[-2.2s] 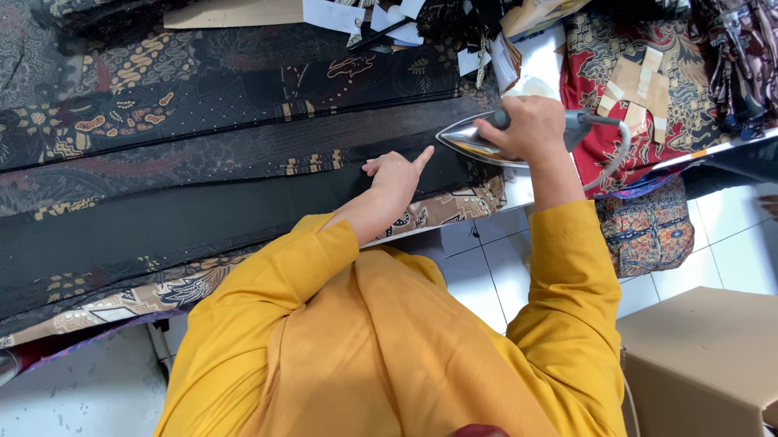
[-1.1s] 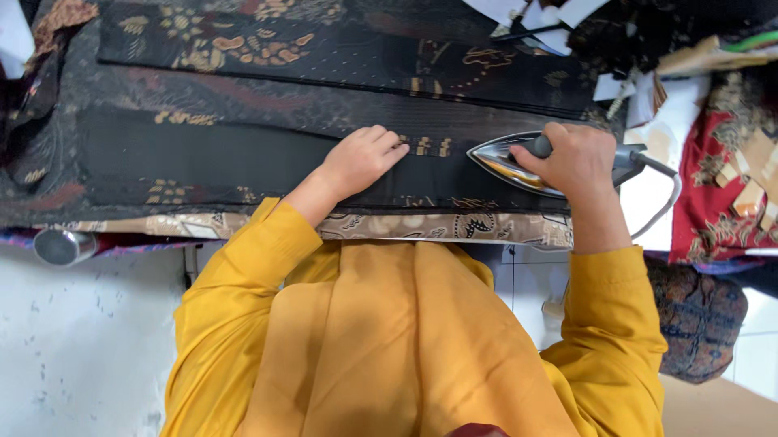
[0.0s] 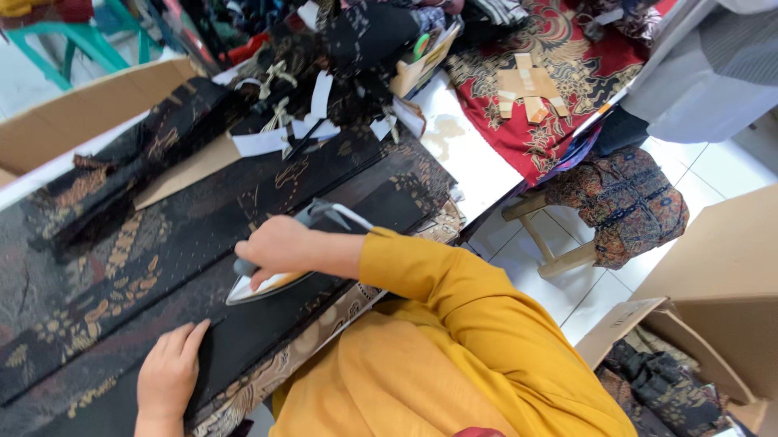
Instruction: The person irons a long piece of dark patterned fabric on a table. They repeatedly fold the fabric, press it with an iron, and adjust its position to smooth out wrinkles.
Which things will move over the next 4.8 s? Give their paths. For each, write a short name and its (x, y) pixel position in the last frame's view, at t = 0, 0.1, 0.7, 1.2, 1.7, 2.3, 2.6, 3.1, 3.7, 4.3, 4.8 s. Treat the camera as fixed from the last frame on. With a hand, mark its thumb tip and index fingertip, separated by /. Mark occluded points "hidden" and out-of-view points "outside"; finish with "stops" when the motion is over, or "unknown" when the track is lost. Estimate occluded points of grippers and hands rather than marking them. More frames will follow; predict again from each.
grey and steel clothes iron: (282, 265) (285, 260) (286, 261) (277, 273) (271, 272) (216, 302) (198, 310) (153, 337) (97, 368) (58, 407) (136, 366)
long dark batik fabric strip: (225, 334) (227, 329) (226, 333) (236, 338) (238, 333) (237, 337) (228, 342) (214, 347) (200, 350) (192, 369) (228, 331)
left hand: (193, 347)/(204, 322) (183, 355)/(191, 333) (95, 394)/(84, 383) (148, 382)/(148, 360) (134, 394)/(132, 380) (89, 423)/(88, 409) (71, 433)/(69, 424) outside outside outside outside
right hand: (256, 290)/(260, 254) (258, 294)/(259, 257) (258, 290)/(259, 256) (235, 307)/(239, 272) (224, 317)/(225, 280) (162, 353)/(157, 313) (141, 365)/(133, 324) (86, 403)/(73, 360) outside/(4, 396) outside (83, 411)/(77, 374)

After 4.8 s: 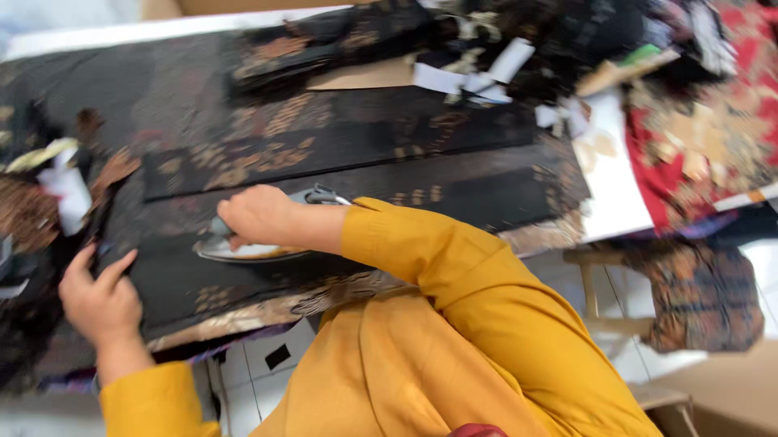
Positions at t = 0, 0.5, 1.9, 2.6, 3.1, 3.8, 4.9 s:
grey and steel clothes iron: (261, 237) (551, 175) (629, 177) stops
long dark batik fabric strip: (334, 249) (334, 249) (346, 242) (371, 265) (367, 277) (379, 287) (333, 165)
left hand: (116, 283)/(132, 261) (216, 263)/(219, 251) (406, 222)/(405, 213) (299, 251)/(302, 246) (220, 307)/(211, 290) (149, 370)/(145, 363) (169, 197)/(148, 174)
right hand: (235, 251)/(240, 219) (557, 161)/(574, 153) (514, 199)/(519, 196) (570, 243)/(568, 238) (580, 242)/(577, 235) (580, 239)/(578, 233) (527, 145)/(531, 142)

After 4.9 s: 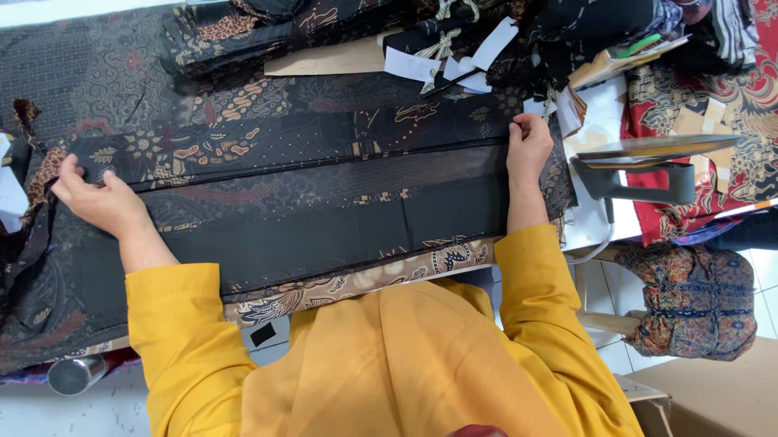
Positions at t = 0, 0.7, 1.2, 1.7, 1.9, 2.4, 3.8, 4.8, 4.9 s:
long dark batik fabric strip: (310, 240) (310, 240) (310, 240) (310, 240) (310, 240) (304, 232) (306, 245) (297, 250) (297, 249)
left hand: (106, 179)/(74, 157) (80, 191)/(15, 172) (85, 207)/(1, 214) (78, 205)/(10, 206) (67, 193)/(9, 196) (399, 207)/(396, 188) (281, 241)/(271, 228) (89, 274)/(74, 282) (85, 274)/(66, 280)
right hand: (514, 124)/(517, 121) (519, 123)/(520, 119) (530, 136)/(528, 126) (533, 121)/(533, 113) (514, 134)/(517, 130) (445, 189)/(445, 184) (513, 187)/(518, 185) (509, 177)/(514, 181) (505, 180)/(511, 183)

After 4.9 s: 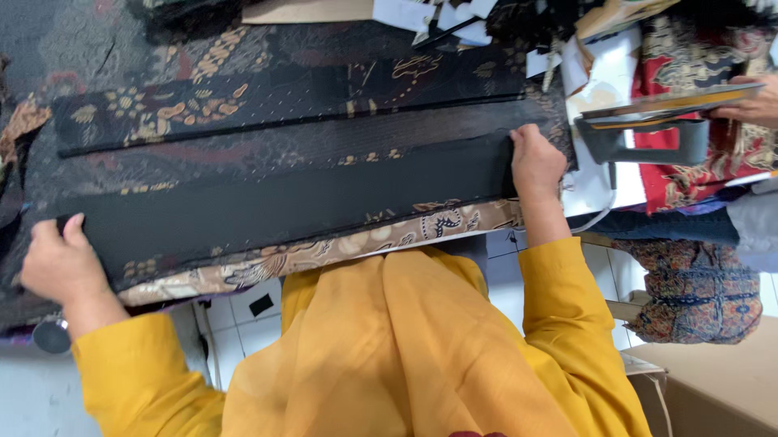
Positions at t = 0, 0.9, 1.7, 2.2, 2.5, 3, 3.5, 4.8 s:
grey and steel clothes iron: (652, 124) (652, 124) (652, 124) (652, 124) (646, 119) (546, 144) (484, 148) (374, 169)
long dark batik fabric strip: (298, 206) (294, 206) (284, 215) (285, 209) (285, 212) (282, 209) (297, 210) (264, 216)
left hand: (77, 233)/(57, 239) (419, 168)/(430, 159) (429, 183)/(437, 158) (441, 183)/(494, 144) (443, 175)/(492, 141) (432, 189)/(456, 157) (324, 186)/(335, 175) (230, 214)/(236, 196)
right hand: (512, 129)/(518, 133) (531, 148)/(528, 143) (538, 155)/(527, 135) (583, 155)/(615, 142) (674, 118)/(703, 120) (517, 127)/(539, 131) (447, 137)/(468, 132) (344, 180)/(366, 150)

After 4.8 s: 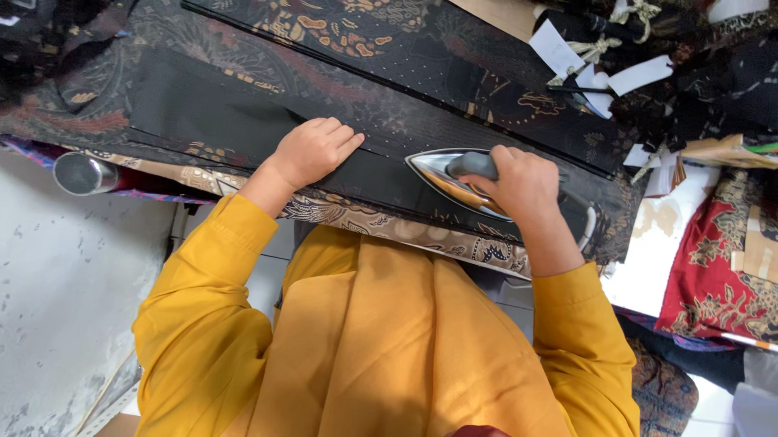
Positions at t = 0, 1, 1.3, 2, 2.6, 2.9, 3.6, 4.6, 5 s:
grey and steel clothes iron: (478, 186) (394, 148) (374, 139) (284, 102) (242, 91) (240, 101) (516, 205) (725, 259) (725, 259)
long dark batik fabric strip: (359, 168) (366, 172) (356, 168) (349, 163) (357, 172) (387, 180) (363, 158) (415, 194) (405, 193)
left hand: (344, 149)/(360, 137) (239, 103)/(238, 103) (216, 100)/(223, 89) (162, 78)/(168, 68) (136, 65)/(135, 48) (131, 71)/(115, 43) (183, 115)/(167, 85) (279, 129)/(276, 126) (218, 147)/(224, 146)
right hand: (460, 181)/(497, 167) (381, 143)/(415, 122) (363, 131)/(398, 111) (266, 92)/(299, 67) (215, 77)/(247, 55) (214, 85)/(234, 64) (514, 200)/(534, 188) (647, 247)/(655, 248) (605, 243)/(614, 241)

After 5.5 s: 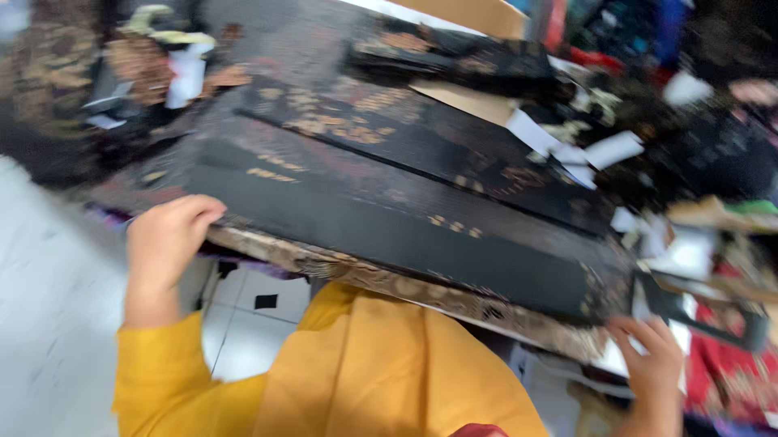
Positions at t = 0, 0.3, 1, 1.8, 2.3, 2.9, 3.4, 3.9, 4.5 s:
long dark batik fabric strip: (389, 285) (431, 171) (431, 136) (427, 141) (437, 153) stops
left hand: (216, 211)/(217, 208) (262, 99)/(259, 91) (272, 90)/(237, 52) (263, 99)/(239, 58) (297, 84)/(289, 65) (492, 245)/(486, 236) (497, 249)/(507, 246) (513, 268)/(530, 258) (529, 277)/(559, 262)
right hand: (613, 330)/(618, 325) (675, 236)/(675, 236) (618, 218)/(620, 212) (612, 219)/(612, 219) (573, 240)/(578, 238) (538, 259)/(542, 250) (539, 265)/(539, 256) (602, 291)/(598, 283) (609, 306)/(609, 286)

